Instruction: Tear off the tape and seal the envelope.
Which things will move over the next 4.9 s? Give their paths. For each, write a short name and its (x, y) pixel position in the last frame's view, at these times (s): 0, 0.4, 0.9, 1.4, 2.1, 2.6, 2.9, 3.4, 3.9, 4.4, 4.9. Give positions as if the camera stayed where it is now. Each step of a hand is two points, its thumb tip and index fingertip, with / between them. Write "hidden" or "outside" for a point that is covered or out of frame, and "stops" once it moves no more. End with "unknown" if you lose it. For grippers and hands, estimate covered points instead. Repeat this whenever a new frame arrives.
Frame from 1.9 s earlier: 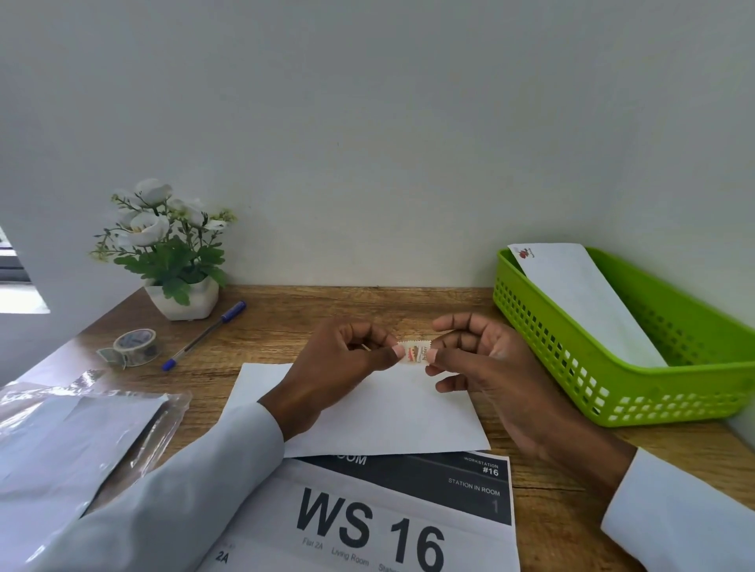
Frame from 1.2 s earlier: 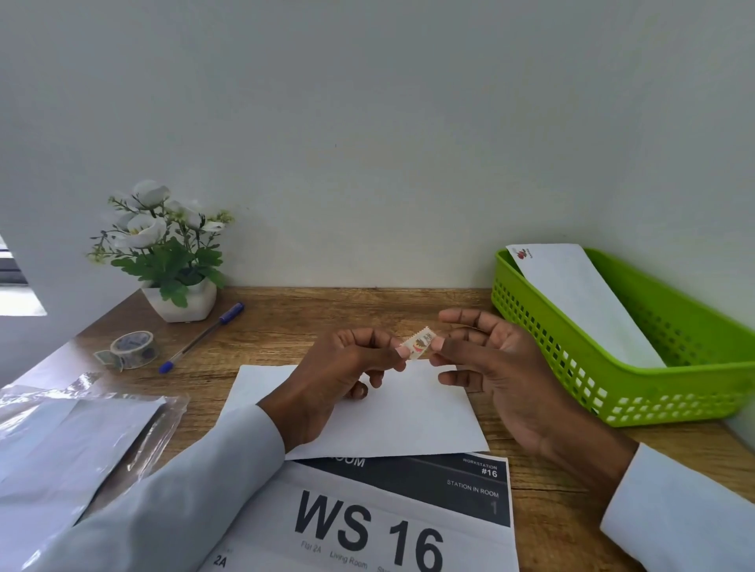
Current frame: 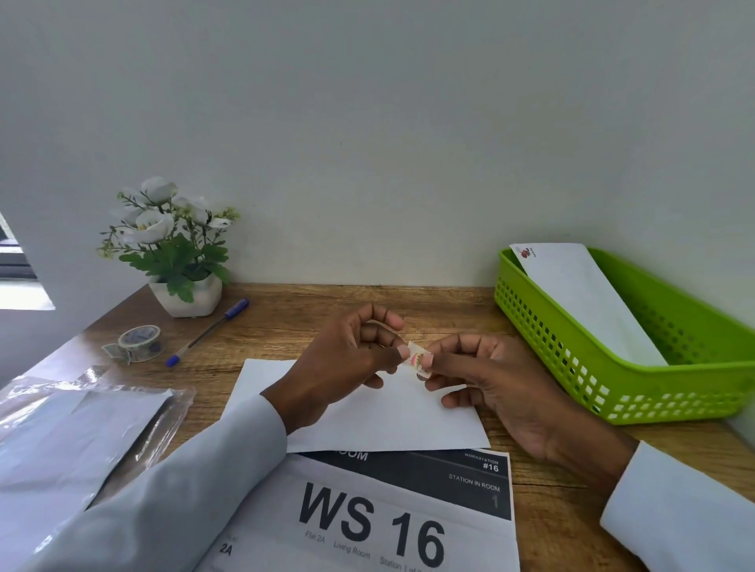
small piece of patterned tape: (419, 359) (414, 354) (436, 367) (447, 366) (447, 368) (448, 369) (448, 367) (447, 365) (448, 361) (447, 352) (445, 344)
white envelope with blue handwriting: (360, 407) (360, 407) (353, 409) (354, 402) (355, 402) (356, 402) (355, 402) (357, 402) (358, 400) (360, 398) (353, 393)
left hand: (408, 350)/(403, 328) (397, 321)/(401, 313) (432, 378)/(425, 343) (424, 355)/(425, 360) (440, 353)/(434, 362) (441, 354)/(432, 359) (442, 355)/(433, 358) (444, 355)/(436, 354) (444, 349)/(434, 354) (439, 339)/(438, 351) (434, 328)/(436, 335)
right hand: (419, 360)/(419, 359) (424, 357)/(421, 367) (445, 376)/(447, 380) (457, 370)/(459, 377) (454, 368)/(461, 375) (454, 369)/(462, 375) (446, 365)/(462, 376) (443, 371)/(468, 363) (452, 351)/(460, 368) (446, 347)/(438, 366) (439, 371)/(439, 362)

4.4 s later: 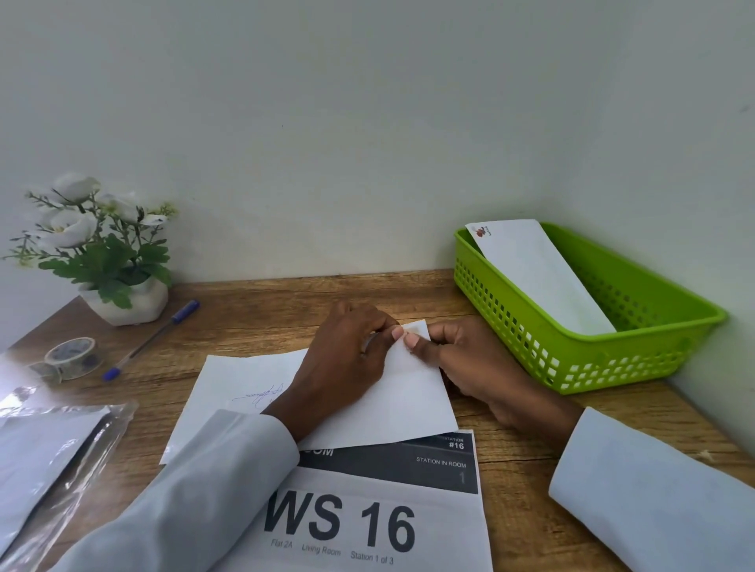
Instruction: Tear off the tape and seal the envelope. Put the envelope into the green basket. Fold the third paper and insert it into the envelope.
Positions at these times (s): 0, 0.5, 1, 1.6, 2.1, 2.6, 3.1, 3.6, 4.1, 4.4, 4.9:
small piece of patterned tape: (406, 338) (404, 330) (381, 199) (439, 96) (482, 196) (484, 236) stops
white envelope with blue handwriting: (316, 394) (308, 389) (303, 310) (512, 202) (549, 261) (542, 282) stops
printed WS 16 paper sheet: (336, 541) (336, 541) (336, 541) (336, 541) (336, 541) (336, 541) (336, 541) (336, 541) (297, 545) (284, 518) (310, 436)
left hand: (396, 326)/(396, 338) (390, 314)/(393, 322) (310, 228)/(311, 243) (442, 162)/(438, 170) (504, 244)/(496, 248) (499, 268)/(470, 243) (509, 229)/(491, 238) (380, 410)/(373, 363) (317, 450)/(307, 419) (311, 395)/(297, 387) (295, 360)/(256, 294)
right hand: (404, 333)/(396, 353) (396, 358)/(397, 349) (399, 304)/(400, 304) (553, 162)/(555, 165) (586, 236)/(583, 236) (584, 262)/(582, 252) (566, 238)/(571, 238) (391, 378)/(397, 379) (323, 447)/(351, 405) (353, 411)/(370, 385) (395, 328)/(404, 298)

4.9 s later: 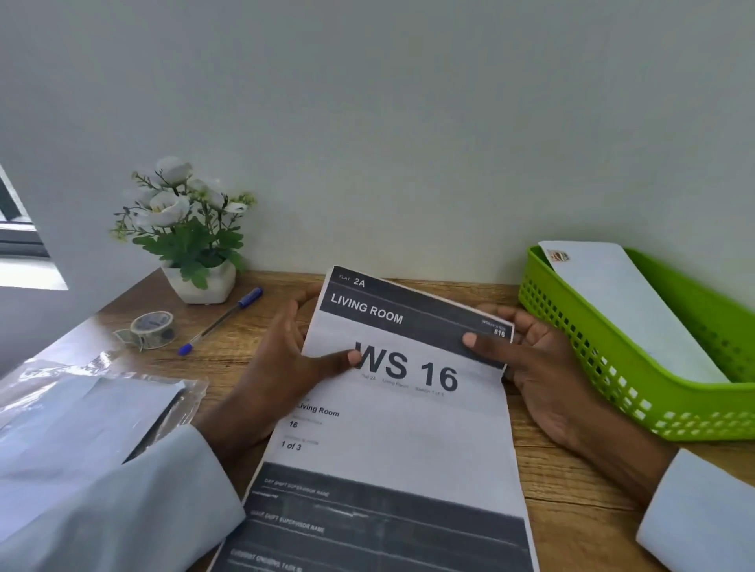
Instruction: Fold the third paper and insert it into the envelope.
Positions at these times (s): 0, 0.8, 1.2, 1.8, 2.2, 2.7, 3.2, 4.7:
printed WS 16 paper sheet: (395, 448) (413, 374) (411, 379) (400, 368) (406, 369) (404, 364) (408, 357) (402, 377)
left hand: (363, 362)/(328, 291) (337, 350)/(337, 308) (295, 291)/(317, 285) (357, 353)/(348, 299) (366, 363)/(357, 303) (363, 354)/(357, 309) (381, 354)/(383, 341) (377, 399)/(383, 346)
right hand: (468, 343)/(475, 312) (473, 345)/(459, 320) (486, 346)/(483, 334) (498, 318)/(464, 298) (460, 363)/(451, 326) (448, 377)/(448, 326) (440, 349)/(434, 353) (424, 404)/(422, 348)

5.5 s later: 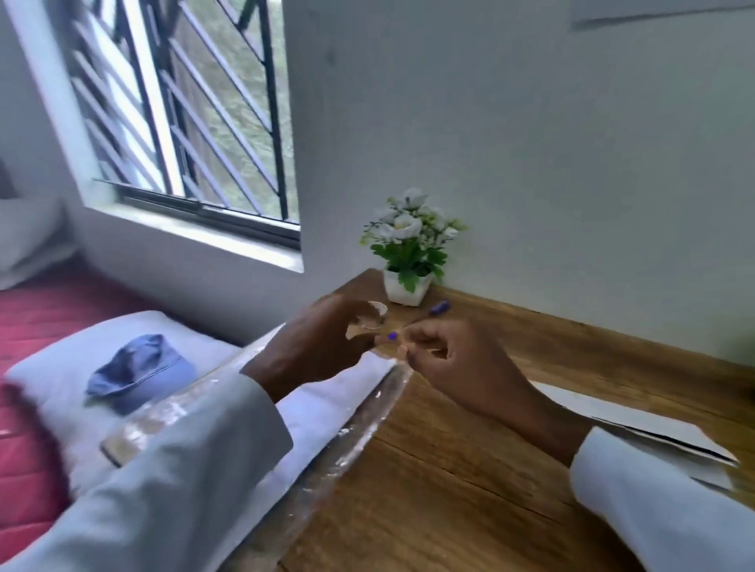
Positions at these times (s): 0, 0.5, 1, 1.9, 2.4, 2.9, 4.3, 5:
printed WS 16 paper sheet: (631, 434) (631, 434) (631, 434) (631, 434) (631, 434) (631, 434) (631, 434) (623, 450)
white window envelope: (301, 430) (286, 430) (287, 403) (544, 358) (537, 361) (533, 361) (537, 334) (515, 335)
left hand: (385, 339)/(384, 318) (342, 359)/(314, 328) (356, 315)/(355, 302) (610, 435)/(623, 306) (595, 444)/(608, 321) (595, 444)/(607, 323) (536, 394)/(547, 294) (507, 388)/(522, 293)
right hand: (398, 348)/(396, 326) (347, 373)/(359, 338) (379, 324)/(382, 309) (655, 375)/(680, 379) (656, 372)/(669, 379) (653, 367)/(644, 367) (682, 367)/(663, 369) (635, 467)/(631, 420)

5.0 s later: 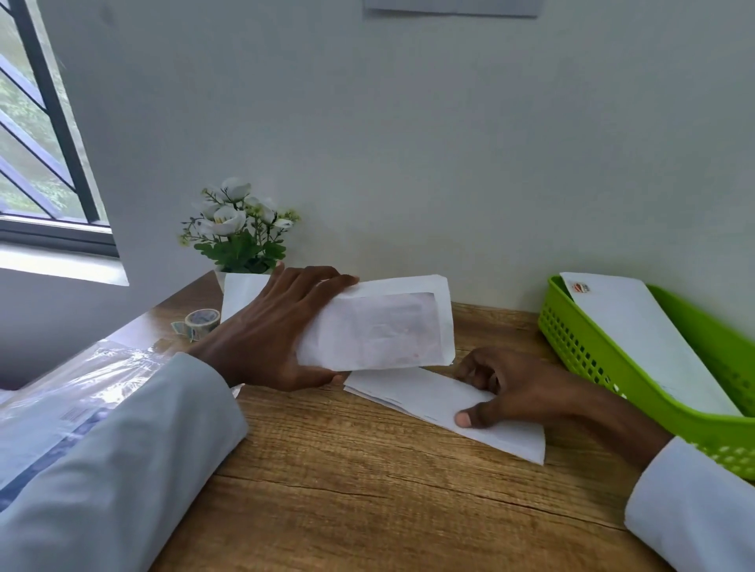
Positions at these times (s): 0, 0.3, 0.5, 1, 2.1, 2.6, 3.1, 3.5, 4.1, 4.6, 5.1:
printed WS 16 paper sheet: (446, 408) (452, 413) (452, 410) (474, 365) (480, 357) (477, 350) (499, 352) hidden hidden hidden hidden
white window envelope: (334, 324) (334, 324) (333, 319) (319, 301) (326, 315) (336, 315) (359, 322) (377, 329) (372, 322) (421, 413) (440, 414)
left hand: (343, 377)/(350, 279) (340, 377)/(349, 274) (342, 373)/(348, 271) (329, 357)/(329, 250) (327, 366)/(356, 270) (345, 368)/(374, 274) (365, 382)/(396, 280) (382, 385)/(407, 279) (417, 365)/(394, 249) (418, 326)/(381, 282) (417, 346)/(411, 266)
right hand: (455, 421)/(454, 379) (458, 426)/(457, 389) (457, 430)/(449, 379) (470, 360)/(466, 346) (482, 346)/(472, 345) (500, 356)/(493, 348) (498, 345)/(501, 342) (493, 342)/(465, 337) (534, 249)/(470, 268) (447, 337)/(437, 326) (448, 344)/(450, 294)

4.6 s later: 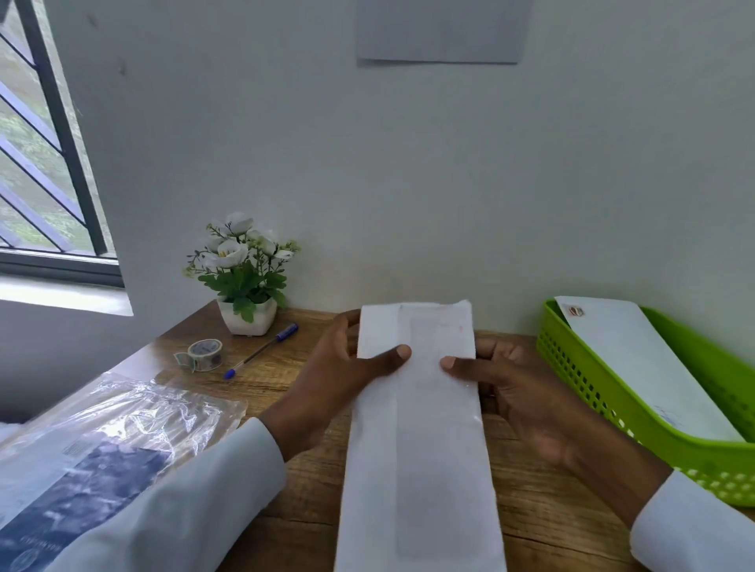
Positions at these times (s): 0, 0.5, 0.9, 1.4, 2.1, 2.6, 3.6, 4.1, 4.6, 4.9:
white window envelope: (419, 442) (438, 443) (445, 464) (433, 487) (412, 480) (400, 499) (384, 482) (407, 485) (408, 506) (393, 499)
left hand: (414, 355)/(378, 311) (414, 374)/(406, 297) (417, 359)/(420, 340) (429, 374)/(425, 374) (406, 350)/(389, 358) (432, 390)/(433, 385) (395, 386)/(413, 360) (408, 401)/(413, 352) (429, 395)/(418, 375) (410, 371)/(407, 365)
right hand: (443, 364)/(433, 353) (444, 372)/(444, 322) (452, 352)/(455, 330) (424, 374)/(421, 367) (447, 363)/(465, 376) (424, 390)/(438, 397) (421, 382)/(406, 373) (449, 361)/(446, 378) (425, 396)/(429, 397) (434, 394)/(437, 394)

